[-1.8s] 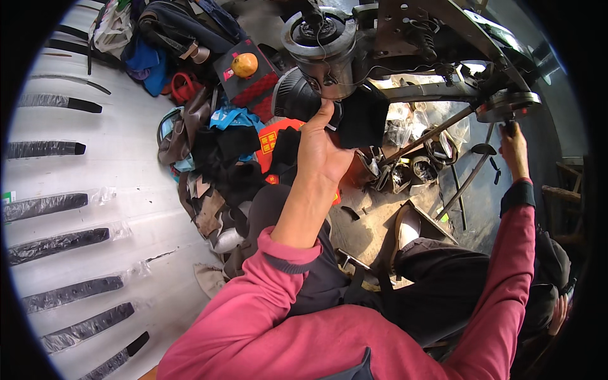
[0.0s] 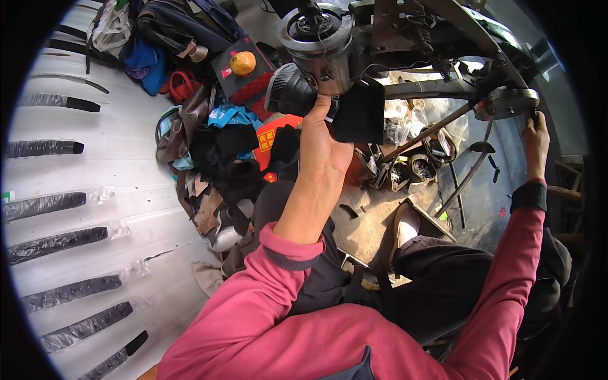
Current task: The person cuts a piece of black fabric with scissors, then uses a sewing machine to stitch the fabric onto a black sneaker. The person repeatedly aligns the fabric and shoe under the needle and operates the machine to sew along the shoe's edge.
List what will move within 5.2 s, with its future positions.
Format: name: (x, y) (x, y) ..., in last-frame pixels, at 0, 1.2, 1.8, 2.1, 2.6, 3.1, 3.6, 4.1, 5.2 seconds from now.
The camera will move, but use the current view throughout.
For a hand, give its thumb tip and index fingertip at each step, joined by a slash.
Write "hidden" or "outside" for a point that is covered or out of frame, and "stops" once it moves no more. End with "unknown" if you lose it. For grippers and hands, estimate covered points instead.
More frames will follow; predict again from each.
left hand: (325, 89)/(333, 79) (324, 87)/(332, 77) (323, 86)/(333, 78) (323, 86)/(333, 78) (322, 90)/(343, 90) (324, 101)/(352, 102) (327, 102)/(341, 96) (329, 102)/(336, 92) (328, 104)/(331, 97)
right hand: (531, 113)/(530, 112) (486, 121)/(487, 122) (529, 114)/(528, 113) (480, 125)/(484, 119) (362, 112)/(362, 117) (352, 125)/(354, 124) (349, 130)/(351, 122) (361, 129)/(368, 118) (503, 112)/(503, 109)

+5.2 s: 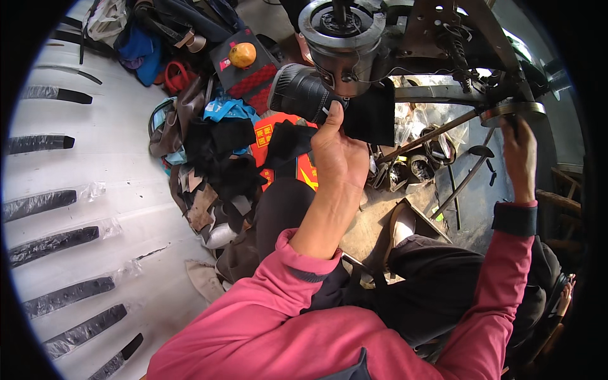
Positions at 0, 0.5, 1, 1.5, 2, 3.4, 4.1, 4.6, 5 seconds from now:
black sneaker with grey stripes: (305, 94) (306, 93) (307, 93) (304, 94) (303, 94) (304, 92) (310, 92) (314, 97) (318, 102)
piece of black fabric: (371, 114) (371, 112) (371, 110) (370, 112) (370, 111) (371, 108) (373, 103) (367, 102) (367, 103)
left hand: (334, 102)/(337, 95) (333, 100)/(336, 93) (333, 98)/(336, 92) (330, 98)/(339, 91) (334, 96)/(336, 90) (334, 92)/(332, 97) (329, 95)/(347, 92) (318, 120)/(335, 124) (335, 118)/(300, 79)
right hand: (507, 120)/(506, 117) (535, 120)/(538, 117) (531, 121)/(533, 119) (526, 116)/(523, 114) (485, 124)/(484, 127) (487, 128)/(492, 124) (357, 109)/(357, 116) (346, 118)/(349, 121) (348, 118)/(347, 120)

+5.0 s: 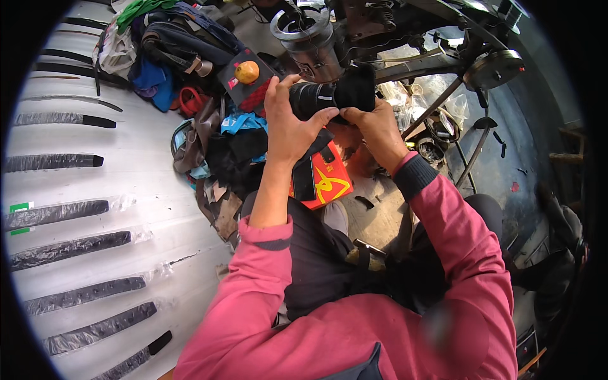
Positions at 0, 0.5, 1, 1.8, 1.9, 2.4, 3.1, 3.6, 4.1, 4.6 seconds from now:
black sneaker with grey stripes: (314, 99) (324, 102) (322, 99) (325, 99) (325, 98) (328, 99) (325, 100) (323, 101) (327, 103) (335, 111)
left hand: (331, 109)/(296, 82) (328, 99)/(313, 86) (333, 100)/(318, 86) (338, 98)/(322, 85) (338, 97)/(321, 86) (340, 97)/(324, 84) (338, 98)/(318, 86) stops
right hand: (343, 107)/(343, 110) (352, 109)/(349, 108) (351, 111)/(349, 109) (356, 116)/(356, 116) (355, 114)/(356, 116) (410, 115)/(413, 102) (482, 86)/(483, 85) (484, 92)/(487, 92) (500, 90)/(504, 88) (516, 77)/(519, 77)

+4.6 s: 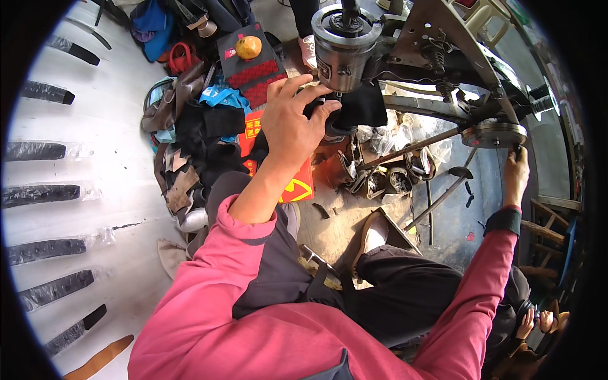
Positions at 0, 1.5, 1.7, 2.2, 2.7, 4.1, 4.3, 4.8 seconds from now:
black sneaker with grey stripes: (329, 118) (331, 126) (330, 127) (331, 127) (332, 128) (325, 126) (323, 106) (323, 102)
left hand: (336, 105)/(322, 91) (338, 103)/(317, 90) (336, 102)/(318, 91) (333, 100)/(316, 88) (337, 99)/(317, 87) (332, 108)/(323, 88) (333, 107)/(323, 86) (336, 107)/(315, 80)
right hand: (511, 146)/(513, 146) (497, 149)/(502, 148) (463, 148)/(468, 145) (511, 147)/(515, 147) (436, 157)/(431, 161) (337, 123)/(338, 113) (339, 122)/(338, 112) (454, 158)/(463, 154)

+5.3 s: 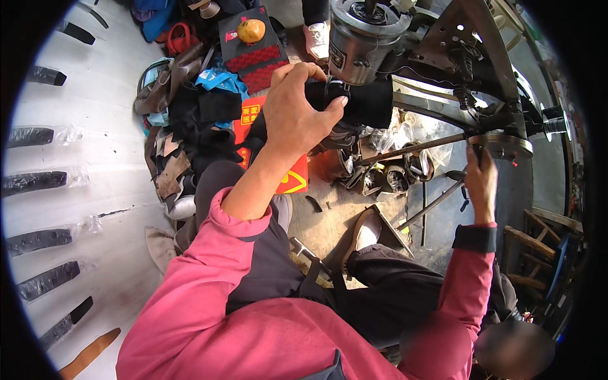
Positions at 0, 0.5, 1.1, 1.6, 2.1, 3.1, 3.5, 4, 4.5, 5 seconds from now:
black sneaker with grey stripes: (336, 123) (337, 128) (333, 130) (333, 130) (334, 131) (332, 134) (333, 133) (332, 135) (333, 136) (327, 152)
piece of black fabric: (371, 104) (370, 102) (370, 101) (371, 99) (371, 96) (371, 94) (376, 94) (382, 98) (380, 102) (368, 102)
left hand: (340, 101)/(318, 76) (342, 100)/(314, 70) (342, 100)/(309, 62) (343, 96)/(310, 61) (337, 91)/(323, 69) (337, 89)/(322, 69) (340, 88)/(330, 71) (347, 90)/(331, 70) (319, 97)/(318, 75) (315, 95)/(316, 89)
right hand: (473, 149)/(475, 150) (477, 157)/(477, 162) (470, 157)/(469, 158) (471, 157)/(471, 159) (484, 159)/(485, 161) (519, 158)/(517, 162) (458, 159)/(462, 162) (356, 92)/(349, 101) (353, 104)/(350, 110) (348, 109)/(346, 105)

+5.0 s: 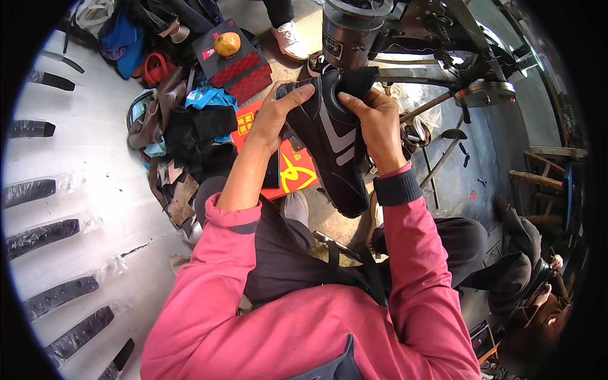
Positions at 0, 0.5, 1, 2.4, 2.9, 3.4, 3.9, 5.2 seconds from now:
black sneaker with grey stripes: (333, 138) (336, 126) (336, 128) (352, 113) (351, 123) stops
left hand: (309, 87)/(307, 83) (316, 94)/(299, 74) (327, 89)/(307, 77) (337, 88)/(315, 74) (337, 86)/(316, 80) (337, 85)/(314, 81) (336, 83)/(316, 80) (329, 83)/(306, 70)
right hand: (342, 94)/(339, 90) (341, 104)/(336, 98) (339, 106)/(333, 100) (460, 105)/(460, 110) (464, 109)/(463, 114) (475, 108)/(475, 113) (488, 107)/(487, 108) (479, 109)/(484, 105)

